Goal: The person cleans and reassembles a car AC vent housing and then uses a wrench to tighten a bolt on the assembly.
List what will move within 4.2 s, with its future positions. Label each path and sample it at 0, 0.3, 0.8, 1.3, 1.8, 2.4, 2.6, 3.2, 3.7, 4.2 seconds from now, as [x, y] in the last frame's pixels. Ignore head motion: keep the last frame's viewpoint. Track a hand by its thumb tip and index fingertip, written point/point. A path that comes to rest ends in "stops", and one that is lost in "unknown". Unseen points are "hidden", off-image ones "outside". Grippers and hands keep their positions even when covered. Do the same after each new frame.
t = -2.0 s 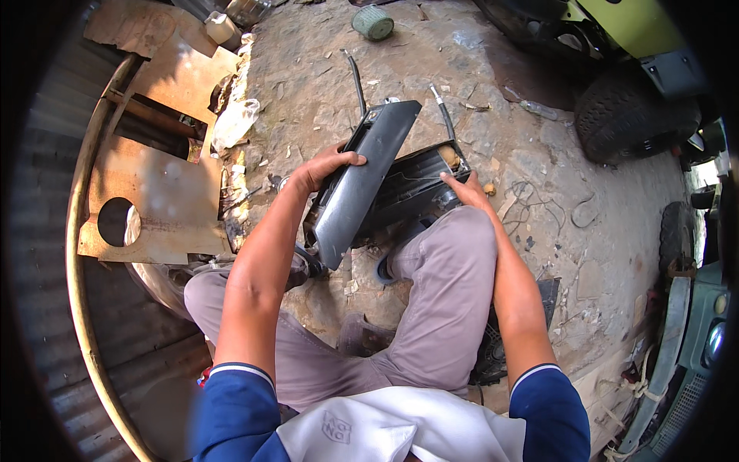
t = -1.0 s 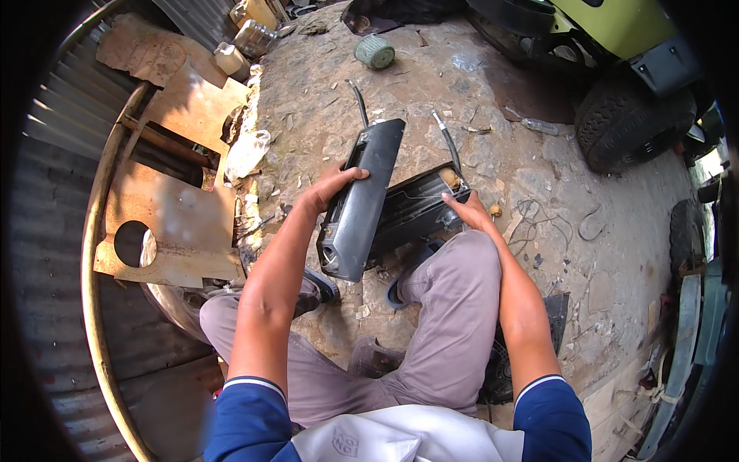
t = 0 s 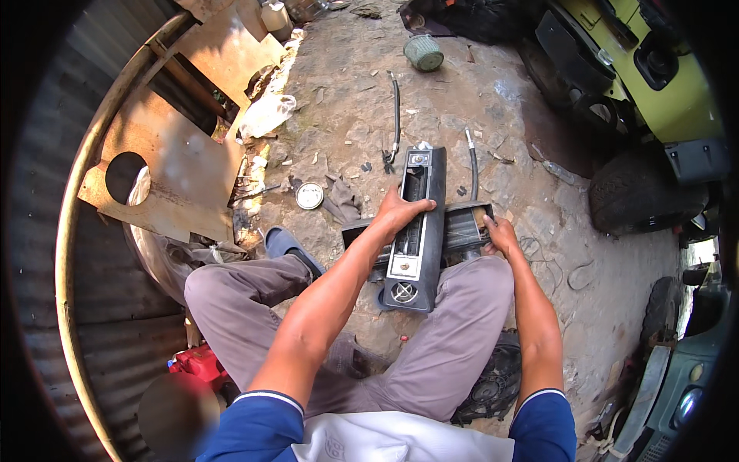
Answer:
dark grey AC vent front cover: [417, 229] [412, 219] [420, 219] [421, 218] [416, 215] [411, 227] [418, 236] [424, 258] [422, 241] [410, 197]
black AC evaporator housing: [448, 233] [445, 231] [419, 250] [416, 247] [409, 242] [417, 252] [420, 222] [409, 226] [409, 218] [411, 230]
left hand: [432, 205]/[403, 184] [422, 223]/[417, 176] [418, 229]/[432, 187] [420, 220]/[435, 187] [433, 216]/[426, 187] [446, 241]/[432, 210] [429, 242]/[403, 205] [388, 278]/[343, 256] [393, 262]/[345, 243] [332, 203]/[343, 211]
right hand: [484, 214]/[484, 223] [481, 202]/[484, 214] [480, 202]/[478, 214] [484, 193]/[475, 217] [483, 191]/[476, 207] [464, 217]/[486, 205] [473, 232]/[493, 213] [488, 244]/[496, 233] [488, 221]/[495, 218] [460, 173]/[472, 184]

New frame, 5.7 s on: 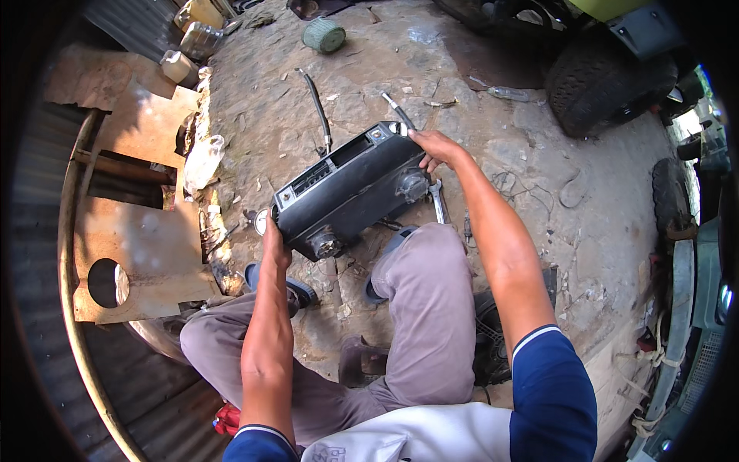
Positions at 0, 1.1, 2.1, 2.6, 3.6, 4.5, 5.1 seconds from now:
dark grey AC vent front cover: [346, 176] [352, 177] [345, 171] [345, 172] [383, 238] [398, 261] [395, 246]
black AC evaporator housing: [358, 208] [364, 208] [358, 203] [359, 203] [369, 212] [378, 227] [367, 218]
left hand: [268, 207]/[288, 205] [276, 215]/[284, 214] [268, 201]/[287, 201] [267, 204]/[287, 202] [342, 276]/[304, 255] [364, 305]/[316, 271] [364, 288]/[313, 260]
right hand: [409, 132]/[411, 138] [421, 139]/[418, 145] [412, 129]/[411, 137] [413, 134]/[413, 141] [467, 191]/[454, 188] [472, 215]/[467, 202] [447, 172]/[447, 187]

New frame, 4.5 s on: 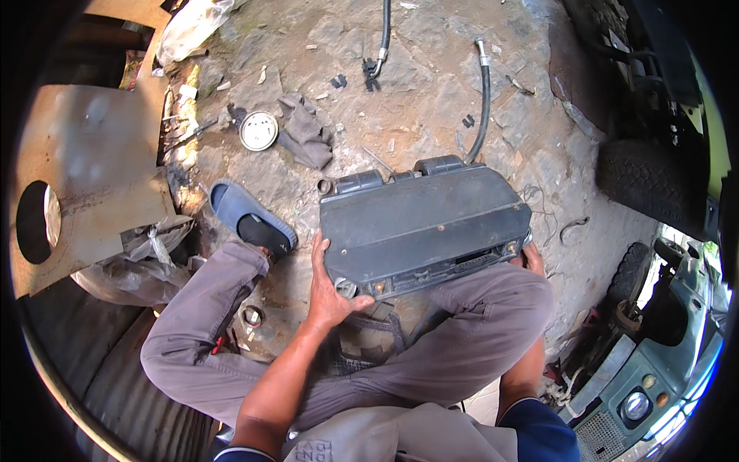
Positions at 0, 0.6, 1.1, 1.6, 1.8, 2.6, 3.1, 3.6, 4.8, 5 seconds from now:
dark grey AC vent front cover: [430, 263] [433, 244] [441, 225] [438, 198] [431, 191] [424, 183] [416, 152] [416, 149] [461, 190] [477, 211]
black AC evaporator housing: [418, 208] [414, 198] [411, 193] [432, 230] [429, 229] [426, 226] [417, 211] stops
left hand: [378, 303]/[324, 238] [381, 280]/[322, 220] [394, 263]/[330, 206] [348, 267]/[305, 194] [358, 253]/[316, 186] [351, 243]/[308, 166] [329, 210]/[287, 156] [323, 201]/[301, 159] [486, 255]/[433, 213] [483, 266]/[472, 262]
right hand: [516, 246]/[517, 228] [524, 197]/[507, 201] [531, 186]/[518, 190] [534, 155]/[518, 162] [523, 152]/[508, 164] [518, 158]/[503, 167] [513, 147]/[509, 152] [501, 156]/[504, 151] [512, 133]/[465, 141] [466, 153]/[451, 160]

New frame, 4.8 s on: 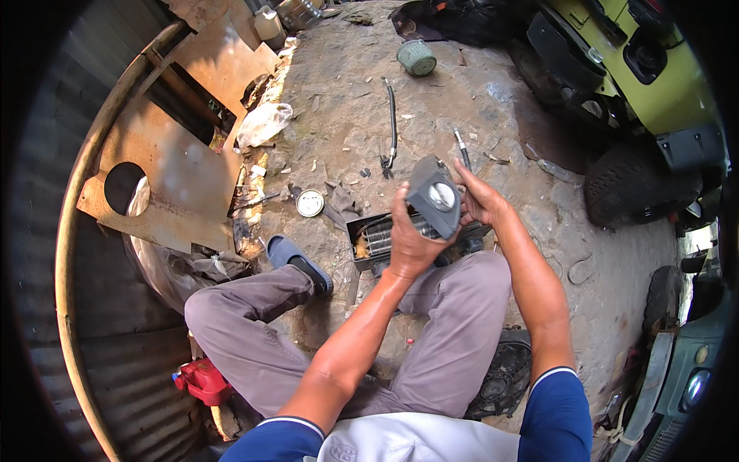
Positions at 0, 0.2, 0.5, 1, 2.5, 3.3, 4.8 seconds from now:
dark grey AC vent front cover: [434, 199] [445, 207] [435, 198] [410, 197] [411, 218] [418, 208] [421, 211]
black AC evaporator housing: [387, 239] [387, 239] [410, 244] [390, 234] [416, 245] [421, 230] [427, 234]
left hand: [457, 230]/[405, 185] [465, 252]/[436, 214] [402, 275]/[374, 225] [392, 254]/[337, 215] [370, 258]/[348, 200] [366, 248]/[349, 197] [367, 249]/[350, 199]
right hand: [457, 160]/[444, 187] [431, 176]/[430, 190] [438, 185]/[433, 194] [455, 219]/[427, 171] [459, 222]/[423, 192] [476, 186]/[493, 187] [477, 189]/[490, 199]

